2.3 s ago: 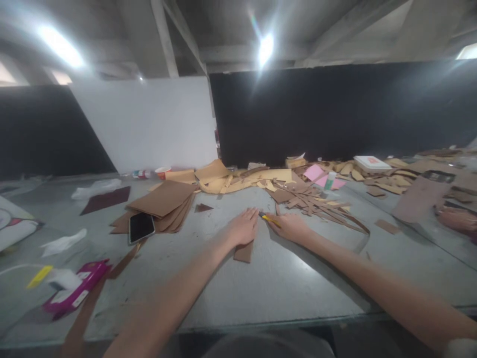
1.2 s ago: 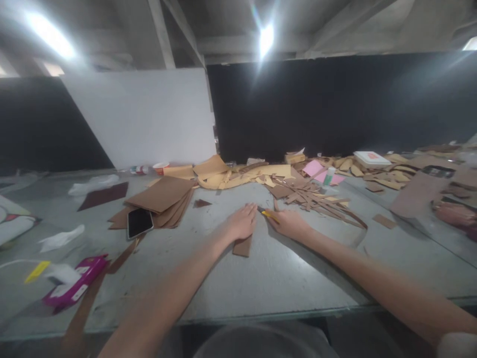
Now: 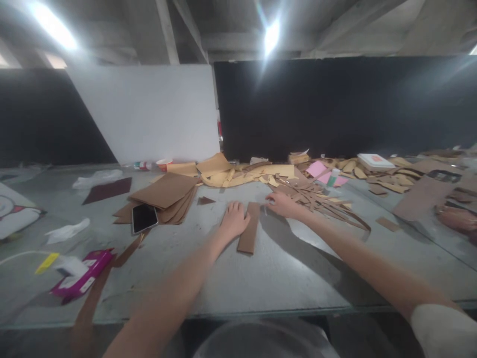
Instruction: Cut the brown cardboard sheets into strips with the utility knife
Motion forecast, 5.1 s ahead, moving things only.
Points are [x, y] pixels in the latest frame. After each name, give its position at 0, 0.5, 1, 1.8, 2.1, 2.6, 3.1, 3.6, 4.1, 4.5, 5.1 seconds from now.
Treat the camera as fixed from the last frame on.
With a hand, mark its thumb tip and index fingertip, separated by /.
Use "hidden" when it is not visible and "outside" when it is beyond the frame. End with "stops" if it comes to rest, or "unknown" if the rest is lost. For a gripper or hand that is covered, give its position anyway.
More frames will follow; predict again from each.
brown cardboard strip: [249, 228] [249, 228] [246, 221] [247, 219] stops
stack of brown cardboard strips: [248, 230] [249, 229] [247, 221] [248, 219] [247, 219] [247, 217] [245, 218] [242, 215] [236, 215] [238, 216] [242, 221]
left hand: [247, 214]/[245, 208] [248, 213]/[247, 206] [244, 195]/[259, 202] [243, 194]/[258, 200] [242, 192]/[257, 200] [250, 197]/[255, 200] [251, 198]/[252, 201] [247, 197]/[250, 201] [240, 198]/[238, 202] [244, 200]/[242, 202] [250, 197]/[253, 197]
right hand: [266, 204]/[267, 201] [252, 202]/[262, 207] [250, 191]/[252, 195] [249, 189]/[251, 191] [247, 190]/[254, 192] [248, 193]/[255, 195] [246, 194]/[256, 199] [247, 193]/[256, 198] [246, 194]/[258, 200] [246, 194]/[259, 200] [248, 194]/[254, 196]

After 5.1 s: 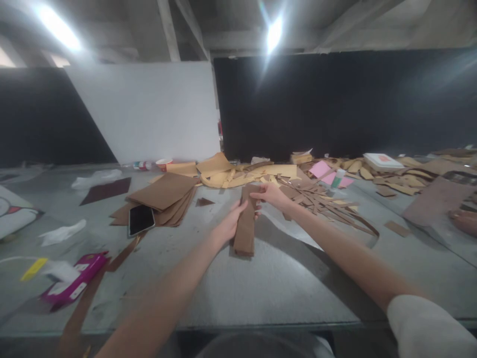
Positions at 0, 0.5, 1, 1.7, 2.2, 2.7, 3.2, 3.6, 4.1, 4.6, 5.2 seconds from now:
brown cardboard strip: [247, 219] [241, 227] [255, 218] [250, 216] [247, 218] stops
stack of brown cardboard strips: [241, 225] [226, 232] [203, 212] [198, 216] stops
left hand: [250, 199]/[253, 199] [249, 213]/[250, 213] [225, 197]/[224, 196] [262, 218]/[263, 206] [261, 220]/[263, 209] [262, 216]/[268, 213] [263, 216]/[270, 214] [264, 216]/[272, 214] [264, 217]/[270, 216] [256, 222]/[269, 216] [259, 221]/[269, 217]
right hand: [248, 195]/[254, 197] [258, 198]/[263, 202] [277, 202]/[279, 207] [272, 204]/[270, 208] [272, 218]/[272, 222] [272, 217]/[269, 221] [272, 218]/[269, 222] [272, 218]/[272, 225] [271, 219]/[273, 226] [271, 218]/[266, 213] [279, 217]/[280, 222]

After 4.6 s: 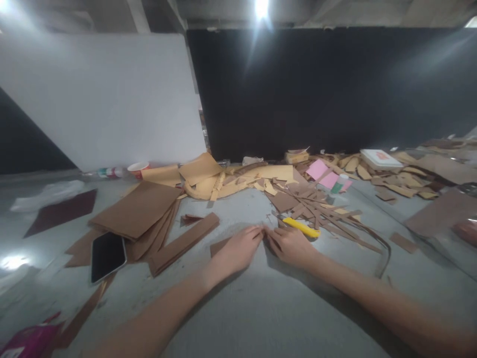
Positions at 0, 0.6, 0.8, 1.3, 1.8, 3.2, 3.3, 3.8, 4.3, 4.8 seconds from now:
brown cardboard strip: [241, 242] [240, 242] [240, 242] [240, 242] [241, 242] [240, 241] [240, 242] [240, 242] [240, 243] [282, 277]
left hand: [254, 245]/[267, 236] [257, 244]/[268, 237] [259, 242]/[269, 238] [260, 239]/[268, 239] [260, 239]/[267, 239] [260, 238]/[266, 241] [260, 238]/[267, 241] [259, 237]/[265, 241] [259, 238]/[265, 240] [262, 244]/[264, 249]
right hand: [270, 239]/[263, 231] [279, 236]/[280, 240] [277, 236]/[271, 228] [274, 237]/[270, 237] [275, 236]/[269, 237] [286, 237]/[282, 242] [286, 235]/[277, 234] [276, 237]/[272, 237] [271, 241]/[271, 243] [267, 247]/[264, 228]

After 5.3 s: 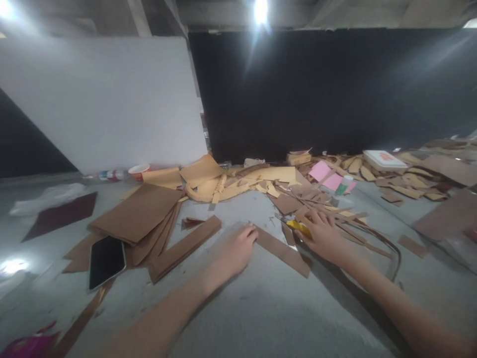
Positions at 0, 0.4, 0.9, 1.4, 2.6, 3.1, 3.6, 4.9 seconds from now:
yellow utility knife: [300, 228] [305, 211] [279, 236] [267, 241] [263, 244] [263, 245] [269, 253] [287, 283]
brown cardboard strip: [280, 250] [259, 227] [260, 221] [262, 219] [263, 221] [263, 222] [263, 222] [270, 228]
left hand: [247, 243]/[260, 237] [237, 247]/[248, 238] [246, 248]/[251, 236] [247, 248]/[255, 235] [245, 245]/[252, 236] [243, 248]/[253, 237] [245, 248]/[250, 240] [241, 248]/[251, 241]
right hand: [298, 229]/[296, 219] [306, 219]/[300, 203] [280, 242]/[275, 222] [273, 255]/[262, 236] [267, 254]/[258, 237] [269, 256]/[257, 237] [277, 267]/[263, 246] [259, 241]/[248, 233]

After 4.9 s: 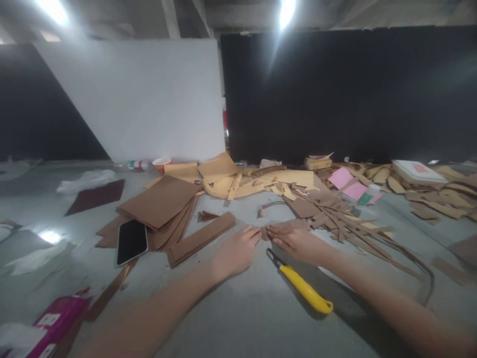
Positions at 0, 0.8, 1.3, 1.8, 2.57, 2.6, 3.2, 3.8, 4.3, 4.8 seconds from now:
left hand: [254, 245]/[264, 240] [251, 239]/[264, 235] [257, 243]/[266, 239] [252, 239]/[262, 237] [252, 237]/[265, 232] [252, 238]/[266, 232] [254, 235]/[263, 227] [264, 240]/[260, 240] [270, 237]/[267, 239] [271, 243]/[265, 251]
right hand: [273, 241]/[262, 232] [275, 239]/[264, 230] [274, 240]/[263, 232] [274, 240]/[263, 232] [274, 240]/[264, 231] [275, 240]/[263, 231] [273, 244]/[265, 234] [271, 235]/[266, 232] [271, 236]/[275, 243] [274, 239]/[276, 246]

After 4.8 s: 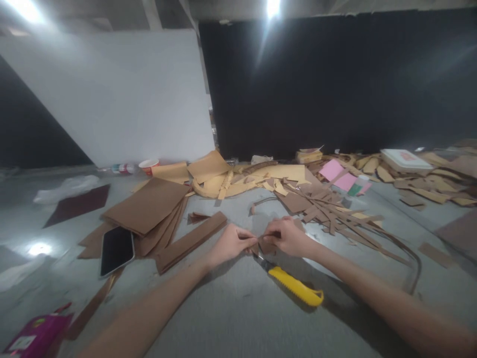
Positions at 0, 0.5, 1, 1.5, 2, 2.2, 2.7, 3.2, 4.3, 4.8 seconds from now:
brown cardboard strip: [277, 236] [280, 233] [276, 228] [268, 227] [269, 226] [269, 226] [269, 223] [271, 223] stops
small brown cardboard triangle: [252, 247] [244, 241] [251, 231] [243, 232] [242, 228] [243, 225] [242, 221] stops
left hand: [262, 242]/[257, 250] [252, 233]/[250, 239] [260, 233]/[260, 230] [249, 228]/[248, 226] [249, 231]/[251, 227] [248, 231]/[252, 228] [245, 237]/[258, 236] [249, 241]/[263, 241] [246, 243]/[264, 235] [246, 240]/[260, 233]
right hand: [266, 237]/[268, 244] [269, 232]/[272, 238] [261, 232]/[260, 233] [260, 242]/[258, 237] [261, 239]/[261, 243] [261, 238]/[259, 243] [264, 235]/[262, 241] [265, 233]/[265, 239] [267, 230]/[267, 234] [267, 229]/[269, 233]

